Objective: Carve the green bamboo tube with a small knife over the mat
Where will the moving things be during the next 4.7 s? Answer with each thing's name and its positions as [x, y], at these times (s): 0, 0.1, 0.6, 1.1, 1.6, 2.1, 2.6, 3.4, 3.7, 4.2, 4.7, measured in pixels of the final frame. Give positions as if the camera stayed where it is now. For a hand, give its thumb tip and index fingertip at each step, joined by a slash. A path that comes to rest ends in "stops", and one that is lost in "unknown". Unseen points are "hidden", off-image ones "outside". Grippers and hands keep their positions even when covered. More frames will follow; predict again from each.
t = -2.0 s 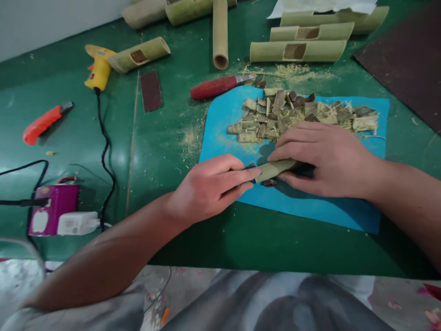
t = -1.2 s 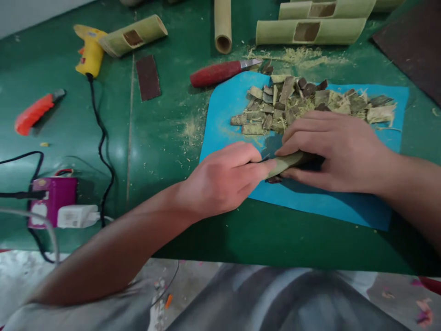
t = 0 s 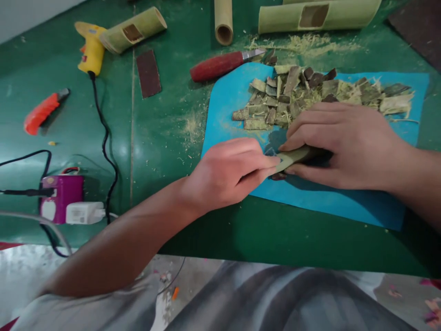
green bamboo tube: [299, 154] [298, 156] [297, 154] [296, 157] [299, 154] [294, 156] [296, 156] [299, 156] [300, 155] [295, 158] [291, 160]
small folded blue-gray sandpaper piece: [271, 154] [267, 157] [270, 152] [260, 162] [273, 152] [258, 157] [263, 160] [276, 155] [280, 153] [315, 125] hidden
left hand: [267, 171]/[274, 169] [266, 173]/[273, 171] [268, 170]/[272, 170] [269, 171]/[272, 171] [270, 170]/[267, 175] [266, 167]/[270, 170] [269, 171]/[272, 173] [279, 168]/[275, 172] [282, 169]/[275, 172] [328, 138]/[333, 145] unknown

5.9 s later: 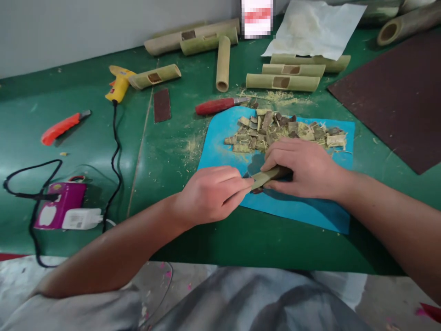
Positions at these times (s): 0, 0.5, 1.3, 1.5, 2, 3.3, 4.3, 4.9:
small folded blue-gray sandpaper piece: [247, 177] [250, 171] [251, 172] [254, 171] [248, 175] [242, 179] [242, 180] [239, 174]
left hand: [250, 186]/[255, 184] [251, 183]/[253, 184] [250, 184]/[252, 187] [253, 183]/[256, 182] [252, 186]/[247, 188] [247, 186]/[248, 189] [246, 181]/[249, 185] [245, 175]/[251, 175]

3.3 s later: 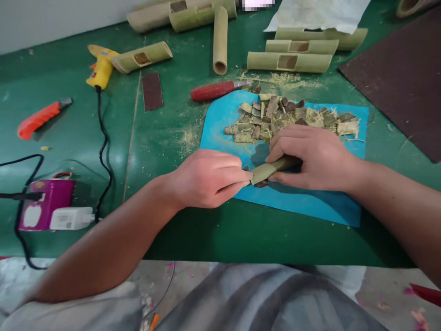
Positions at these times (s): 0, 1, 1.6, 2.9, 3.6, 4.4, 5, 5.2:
green bamboo tube: [276, 166] [275, 167] [275, 168] [282, 159] [272, 164] stops
small folded blue-gray sandpaper piece: [246, 171] [246, 172] [244, 166] [249, 151] [243, 140] [257, 148] [263, 158] [248, 138]
left hand: [252, 178]/[253, 182] [251, 174]/[254, 178] [250, 166]/[257, 166] [250, 166]/[255, 160] [247, 152]/[250, 146] [259, 161]/[259, 158] [258, 161]/[262, 154] [250, 151]/[255, 144]
right hand: [271, 175]/[278, 167] [271, 175]/[276, 168] [274, 175]/[268, 165] [286, 165]/[283, 161] [277, 174]/[277, 167] [276, 175]/[280, 176] [275, 177]/[283, 178] [278, 178]/[291, 180]

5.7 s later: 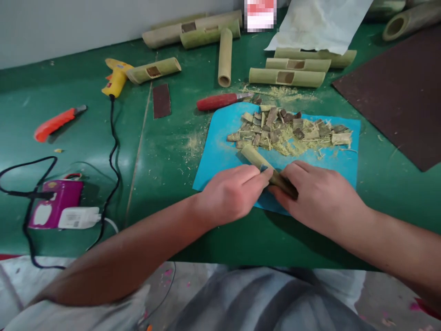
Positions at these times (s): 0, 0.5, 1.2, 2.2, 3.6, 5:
small folded blue-gray sandpaper piece: [264, 169] [264, 165] [267, 177] [267, 169] [259, 161] [257, 151]

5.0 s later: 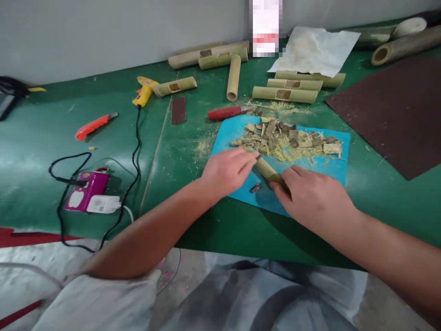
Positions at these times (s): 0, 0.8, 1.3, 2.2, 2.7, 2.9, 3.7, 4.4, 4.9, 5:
small folded blue-gray sandpaper piece: [255, 155] [258, 161] [264, 169] [252, 150] [261, 164] [269, 174] [263, 166] [258, 159] [251, 148] [264, 169]

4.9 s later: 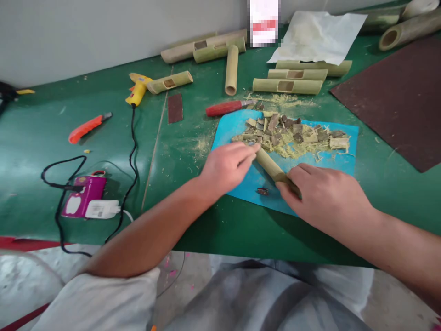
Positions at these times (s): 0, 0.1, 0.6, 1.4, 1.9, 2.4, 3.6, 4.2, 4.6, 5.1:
small folded blue-gray sandpaper piece: [254, 145] [267, 168] [264, 160] [251, 146] [268, 163] [262, 156] [267, 166] [255, 145] [270, 169] [266, 162]
left hand: [260, 164]/[266, 157] [262, 167]/[270, 160] [262, 168]/[269, 159] [257, 164]/[263, 154] [263, 166]/[271, 158] [261, 166]/[268, 158] [262, 166]/[269, 158] [262, 167]/[268, 158] [263, 170]/[272, 162] [265, 173]/[271, 163]

